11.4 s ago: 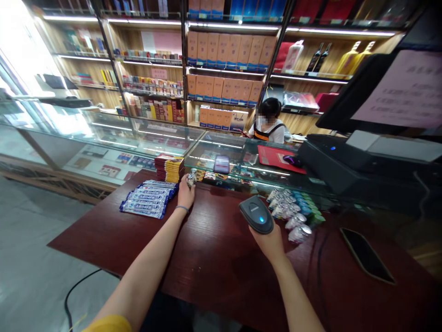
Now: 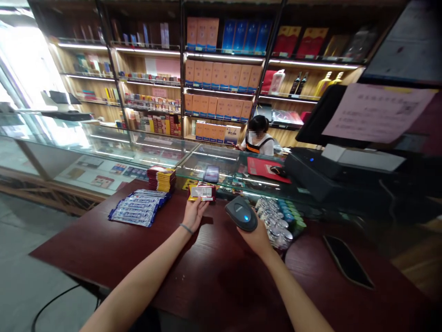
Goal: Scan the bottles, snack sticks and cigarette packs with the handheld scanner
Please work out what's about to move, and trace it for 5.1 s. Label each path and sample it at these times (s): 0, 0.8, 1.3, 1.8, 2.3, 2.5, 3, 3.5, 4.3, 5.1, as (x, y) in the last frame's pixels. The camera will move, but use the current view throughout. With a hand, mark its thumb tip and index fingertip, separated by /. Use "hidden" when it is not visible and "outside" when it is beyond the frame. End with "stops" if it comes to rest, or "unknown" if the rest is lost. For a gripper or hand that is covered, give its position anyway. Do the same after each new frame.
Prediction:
gray handheld barcode scanner: (242, 214) (231, 219) (238, 216) (271, 205) (298, 202) (300, 203) (300, 203) (298, 203) (246, 204) (232, 201)
red and yellow flat pack: (202, 193) (199, 195) (201, 197) (220, 200) (240, 210) (242, 209) (246, 207) (245, 207) hidden hidden
left hand: (202, 196)/(198, 193) (197, 197)/(195, 195) (195, 196)/(204, 190) (221, 211)/(221, 197) (238, 215)/(242, 212) (241, 213)/(245, 210) (242, 211)/(248, 209) (243, 210)/(249, 206) (174, 184)/(180, 177) (165, 178)/(171, 174)
right hand: (238, 224)/(240, 213) (230, 230)/(232, 221) (234, 227)/(236, 216) (261, 210)/(263, 216) (284, 206)/(286, 218) (286, 206)/(288, 219) (286, 206)/(287, 214) (284, 207)/(286, 218) (236, 211)/(240, 213) (229, 209)/(231, 200)

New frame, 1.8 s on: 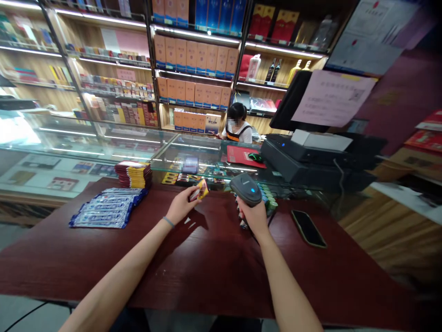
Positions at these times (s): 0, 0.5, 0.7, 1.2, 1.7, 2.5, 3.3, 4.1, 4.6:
gray handheld barcode scanner: (246, 190) (269, 185) (271, 185) (270, 186) (269, 186) (223, 192) (210, 191) (207, 198) (197, 206)
red and yellow flat pack: (199, 191) (220, 198) (223, 197) (226, 194) (226, 194) hidden hidden hidden (225, 196)
red and yellow flat pack: (133, 165) (133, 165) (133, 165) (133, 165) (133, 165) (133, 165) (135, 170) (162, 188) (162, 187)
left hand: (201, 201)/(200, 188) (219, 203)/(223, 199) (222, 201)/(225, 198) (223, 198)/(228, 196) (224, 197)/(229, 193) (148, 179)/(154, 171) (137, 173)/(144, 169) (159, 191)/(154, 190) (158, 191)/(154, 188)
right hand: (236, 196)/(239, 201) (257, 190)/(259, 200) (259, 190)/(260, 202) (258, 190)/(260, 197) (257, 191)/(259, 200) (214, 200)/(218, 201) (207, 199)/(209, 190) (203, 208)/(206, 198) (199, 217)/(200, 202)

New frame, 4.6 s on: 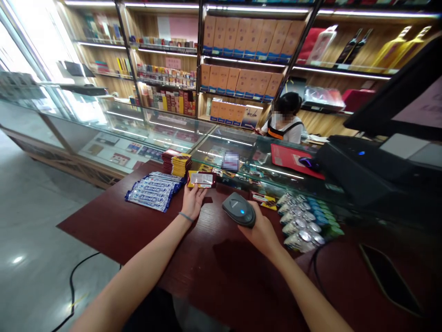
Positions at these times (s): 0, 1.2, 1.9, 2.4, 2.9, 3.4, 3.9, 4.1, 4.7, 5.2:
gray handheld barcode scanner: (239, 210) (298, 190) (378, 196) (377, 192) (311, 187) (260, 201) (237, 209) (232, 213) (237, 209) (249, 209)
red and yellow flat pack: (201, 180) (225, 182) (272, 199) (271, 199) (266, 198) stops
red and yellow flat pack: (178, 155) (178, 155) (178, 155) (178, 155) (178, 155) (178, 155) (178, 155) (181, 158) (187, 160) (217, 183)
left hand: (198, 183)/(194, 180) (222, 185)/(218, 181) (271, 204)/(271, 200) (273, 209)/(274, 205) (257, 201)/(264, 196) (209, 182)/(215, 172) (182, 169)/(183, 155) (183, 168)/(184, 155) (186, 166)/(186, 159) (215, 185)/(210, 183)
right hand: (240, 222)/(243, 206) (289, 200)/(291, 190) (358, 205)/(367, 212) (360, 204)/(361, 204) (307, 202)/(313, 187) (262, 213)/(263, 197) (240, 220)/(238, 209) (237, 224)/(234, 211) (238, 220)/(238, 211) (247, 221)/(250, 210)

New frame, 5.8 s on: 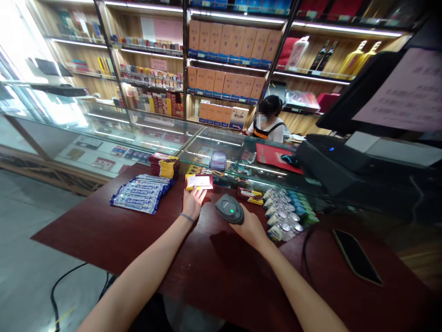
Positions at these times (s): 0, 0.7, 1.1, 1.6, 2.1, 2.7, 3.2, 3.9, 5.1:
gray handheld barcode scanner: (230, 209) (272, 192) (305, 192) (339, 195) (333, 194) (297, 193) (242, 199) (232, 202) (227, 211)
red and yellow flat pack: (200, 183) (214, 180) (241, 178) (256, 194) stops
red and yellow flat pack: (164, 158) (164, 158) (164, 158) (164, 158) (164, 158) (164, 158) (164, 158) (168, 161) (196, 183)
left hand: (197, 185)/(194, 182) (213, 184)/(208, 181) (235, 186)/(236, 182) (254, 199)/(257, 198) (254, 201)/(258, 199) (224, 178)/(227, 170) (176, 170)/(175, 157) (169, 169)/(173, 165) (191, 186)/(189, 185)
right hand: (230, 220)/(231, 210) (264, 202)/(266, 198) (291, 199)/(296, 210) (321, 202)/(325, 213) (315, 203)/(321, 211) (284, 202)/(288, 204) (236, 210)/(240, 199) (228, 213)/(231, 204) (228, 224)/(231, 206)

